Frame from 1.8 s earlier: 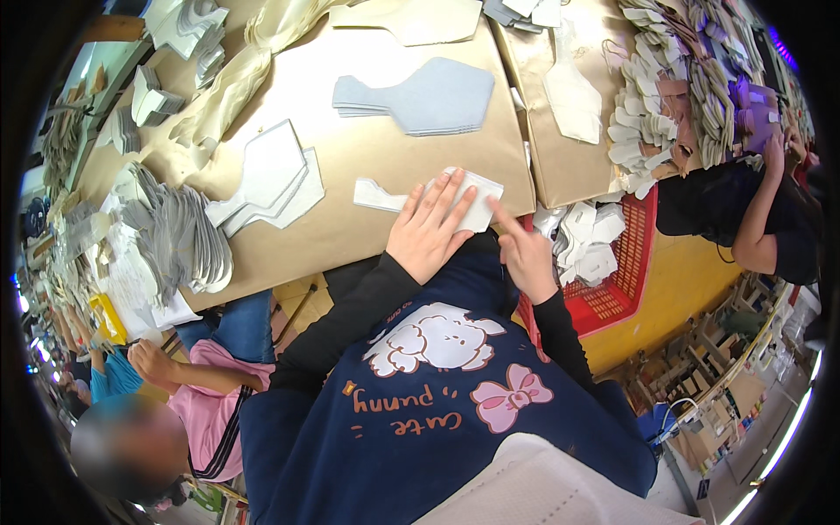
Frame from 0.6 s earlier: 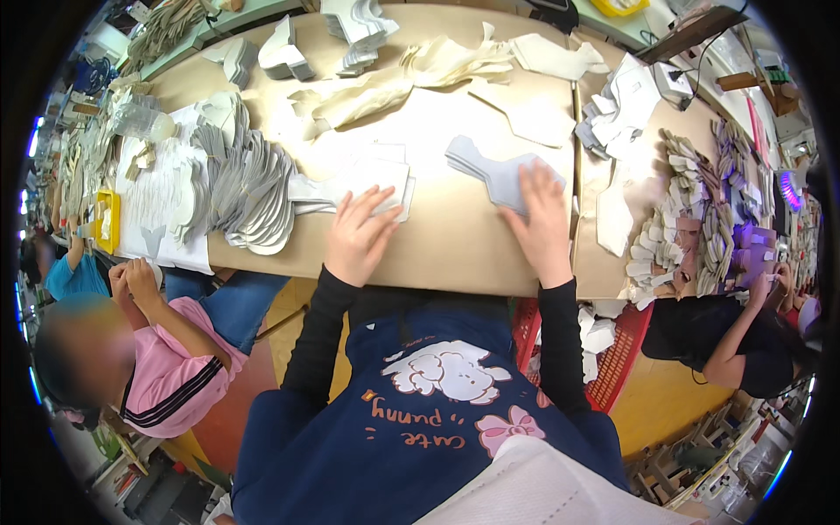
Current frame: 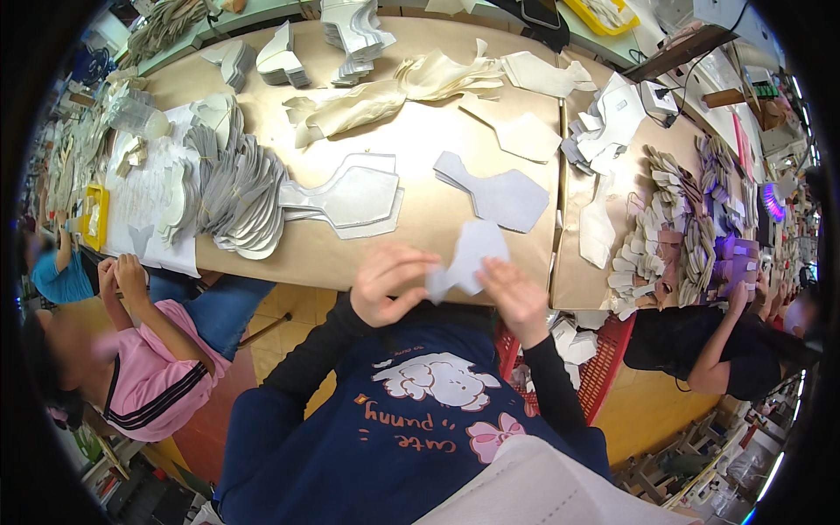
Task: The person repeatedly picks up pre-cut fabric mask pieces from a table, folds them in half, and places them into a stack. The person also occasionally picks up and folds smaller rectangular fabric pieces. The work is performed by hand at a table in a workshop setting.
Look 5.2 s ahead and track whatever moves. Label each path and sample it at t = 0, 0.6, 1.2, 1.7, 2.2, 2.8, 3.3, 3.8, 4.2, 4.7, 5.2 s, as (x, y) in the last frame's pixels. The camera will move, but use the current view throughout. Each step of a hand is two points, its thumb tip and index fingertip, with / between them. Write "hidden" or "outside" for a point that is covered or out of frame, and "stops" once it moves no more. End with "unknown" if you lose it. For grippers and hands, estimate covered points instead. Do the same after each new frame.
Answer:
gray-blue fabric cutout: (475, 255) (474, 251) (489, 275) (490, 273) (491, 275) (489, 275) (490, 270) stops
thin white lining cutout: (522, 135) (522, 135) (522, 135) (514, 133) (520, 136) (520, 137) (522, 135) (517, 130) (530, 119) (602, 232) (498, 277)
left hand: (428, 289)/(441, 265) (445, 281)/(461, 261) (469, 301)/(468, 284) stops
right hand: (493, 282)/(486, 266) (504, 250)/(498, 239) (498, 123)/(509, 97) (518, 152)/(515, 138) (519, 151)/(521, 149) (518, 151)/(519, 150) (511, 149)/(516, 146) (514, 141)/(518, 140) (550, 119)/(550, 118) (565, 244)/(572, 243) (514, 277)/(526, 245)

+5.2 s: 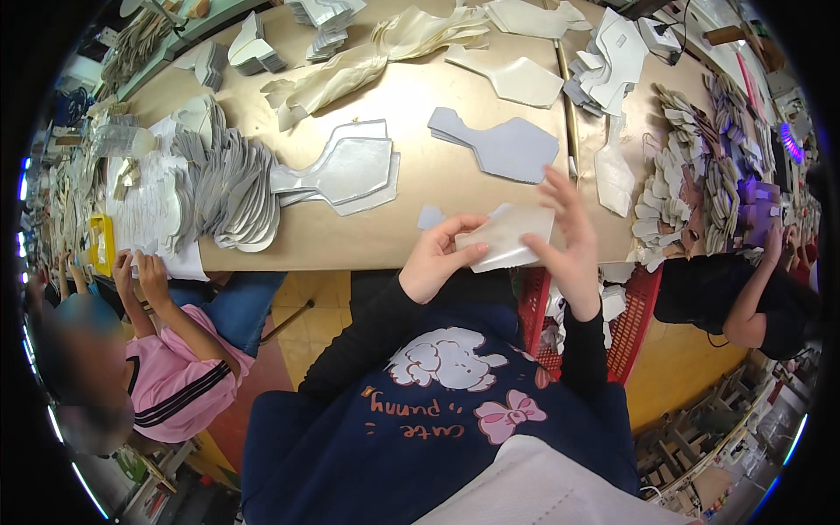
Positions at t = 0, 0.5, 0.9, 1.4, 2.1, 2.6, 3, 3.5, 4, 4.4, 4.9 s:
thin white lining cutout: (509, 235) (526, 280) (512, 277) (519, 291) (504, 248) stops
left hand: (485, 246)/(490, 226) (492, 271)/(509, 253) (505, 276)/(509, 262) (431, 242)/(428, 250) (423, 221)/(405, 221) (425, 219)/(403, 219) (425, 221)/(411, 219) (428, 220)/(411, 218) (408, 212)/(406, 205) (420, 229)/(424, 212) (434, 255)/(457, 235)
right hand: (529, 234)/(539, 197) (533, 274)/(535, 263) (526, 275)/(524, 271) (547, 289)/(548, 274) (530, 245)/(532, 227) (528, 244)/(532, 227) (530, 243)/(533, 228) (529, 245)/(532, 229) (528, 248)/(531, 230) (529, 246)/(532, 228) (525, 242)/(528, 221)

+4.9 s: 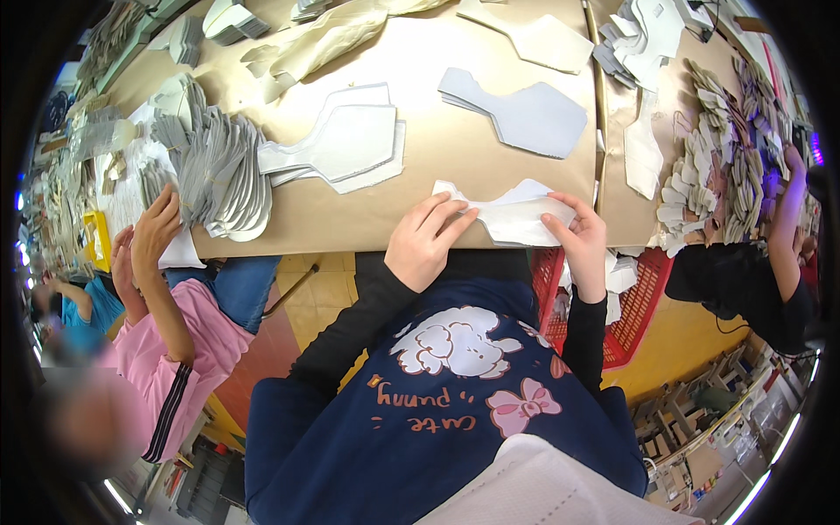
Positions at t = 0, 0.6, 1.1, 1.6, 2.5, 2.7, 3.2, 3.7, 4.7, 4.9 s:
gray-blue fabric cutout: (528, 190) (526, 189) (527, 184) (530, 209) (533, 218) (535, 218) (533, 217) (512, 209) (529, 235) (511, 208)
left hand: (444, 231)/(470, 210) (483, 234)/(493, 211) (489, 230)/(509, 195) (521, 236)/(536, 204) (549, 202)/(549, 194) (546, 198)/(555, 178) (537, 191)/(554, 172) (476, 249)/(499, 221) (500, 239)/(510, 227) (470, 198)/(472, 181)
right hand: (544, 218)/(547, 195) (540, 218)/(544, 194) (554, 214)/(553, 203) (557, 216)/(562, 200) (547, 255)/(545, 236) (556, 256)/(547, 230) (573, 246)/(551, 200) (536, 211)/(533, 176) (603, 236)/(608, 195) (570, 239)/(557, 184)

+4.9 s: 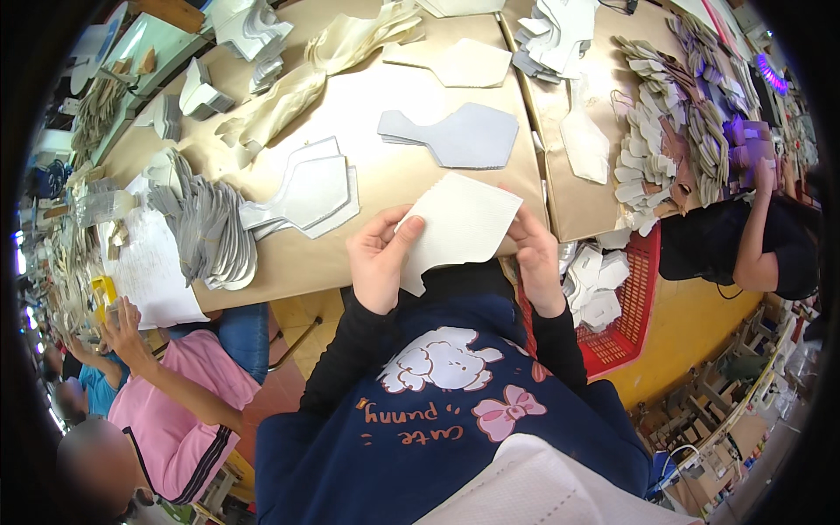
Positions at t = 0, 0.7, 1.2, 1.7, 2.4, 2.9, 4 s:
gray-blue fabric cutout: (457, 223) (481, 222) (490, 213) (482, 219) (444, 249) (406, 207) hidden
thin white lining cutout: (457, 223) (478, 223) (485, 216) (475, 222) (433, 255) (395, 212) (317, 184)
left hand: (416, 221)/(419, 207) (434, 247)/(454, 227) (421, 215)/(414, 181) (396, 219)/(401, 204) (324, 222)/(359, 155) (378, 207)/(378, 189) (297, 193)/(265, 169)
right hand: (515, 238)/(499, 192) (542, 214)/(502, 187) (521, 221)/(515, 195) (514, 219)/(506, 206) (489, 276)/(481, 270) (483, 220)/(471, 212) (488, 188)/(483, 173)

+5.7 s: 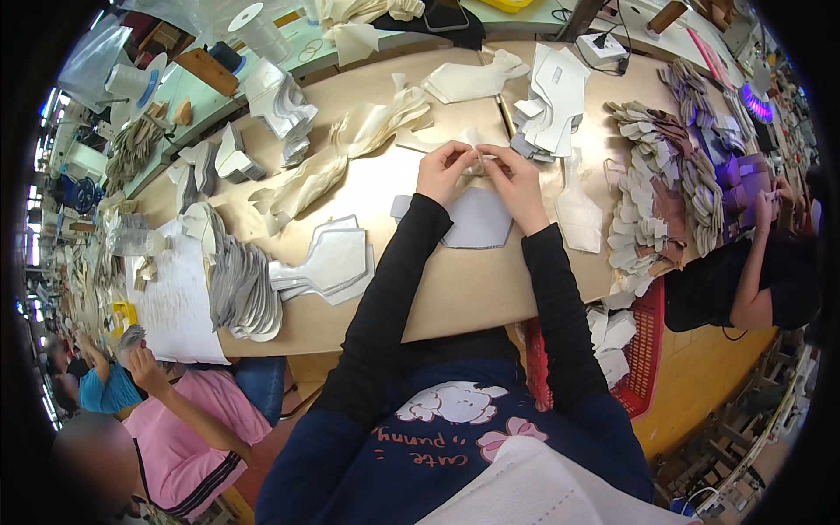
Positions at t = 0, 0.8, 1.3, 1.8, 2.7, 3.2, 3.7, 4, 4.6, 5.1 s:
thin white lining cutout: (472, 155) (474, 151) (474, 149) (475, 141) (447, 263) (565, 296) (566, 282) (582, 295) (518, 294) (447, 320)
gray-blue fabric cutout: (475, 218) (475, 218) (475, 218) (475, 218) (475, 218) (479, 210) (475, 212) (472, 213) (479, 294) (504, 283)
left hand: (471, 153)/(473, 153) (473, 153)/(474, 151) (473, 154)/(473, 152) (453, 147)/(461, 137) (453, 315)/(451, 300) (450, 222)/(442, 195) (442, 224)/(440, 209) (444, 242)/(450, 227) (436, 312)/(439, 299) (420, 315)/(422, 302)
right hand: (485, 163)/(480, 147) (482, 159)/(481, 147) (482, 158)/(481, 150) (502, 149)/(503, 135) (469, 241)/(438, 222) (576, 272)/(576, 264) (569, 281)/(573, 275) (594, 279)/(597, 273) (534, 290)/(534, 287) (434, 297)/(442, 303)

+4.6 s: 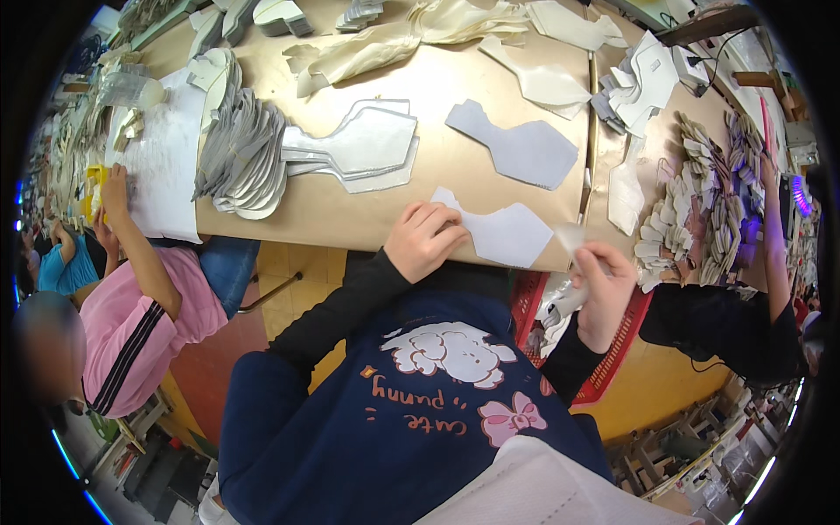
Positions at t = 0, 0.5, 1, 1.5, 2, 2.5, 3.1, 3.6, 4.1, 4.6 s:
thin white lining cutout: (577, 249) (491, 254) (487, 246) (487, 245) (486, 245) (504, 238) (503, 238) (504, 237) (505, 234) (511, 234)
gray-blue fabric cutout: (507, 234) (536, 232) (537, 231) (536, 230) (536, 230) (518, 213) stops
left hand: (455, 238)/(465, 226) (435, 236)/(444, 223) (436, 238)/(447, 220) (436, 224)/(438, 204) (439, 220)/(441, 196) (438, 216)/(441, 194) (447, 211)/(438, 201) (436, 242)/(468, 227) (444, 250)/(473, 239) (495, 251)/(512, 218)
right hand: (574, 251)/(574, 247) (464, 221)/(468, 231) (459, 209)/(461, 217) (460, 210)/(462, 218) (459, 209)/(460, 216) (507, 254)/(507, 219) (520, 248)/(524, 218) (519, 249)/(522, 218) (528, 244)/(534, 220) (526, 241)/(537, 216)

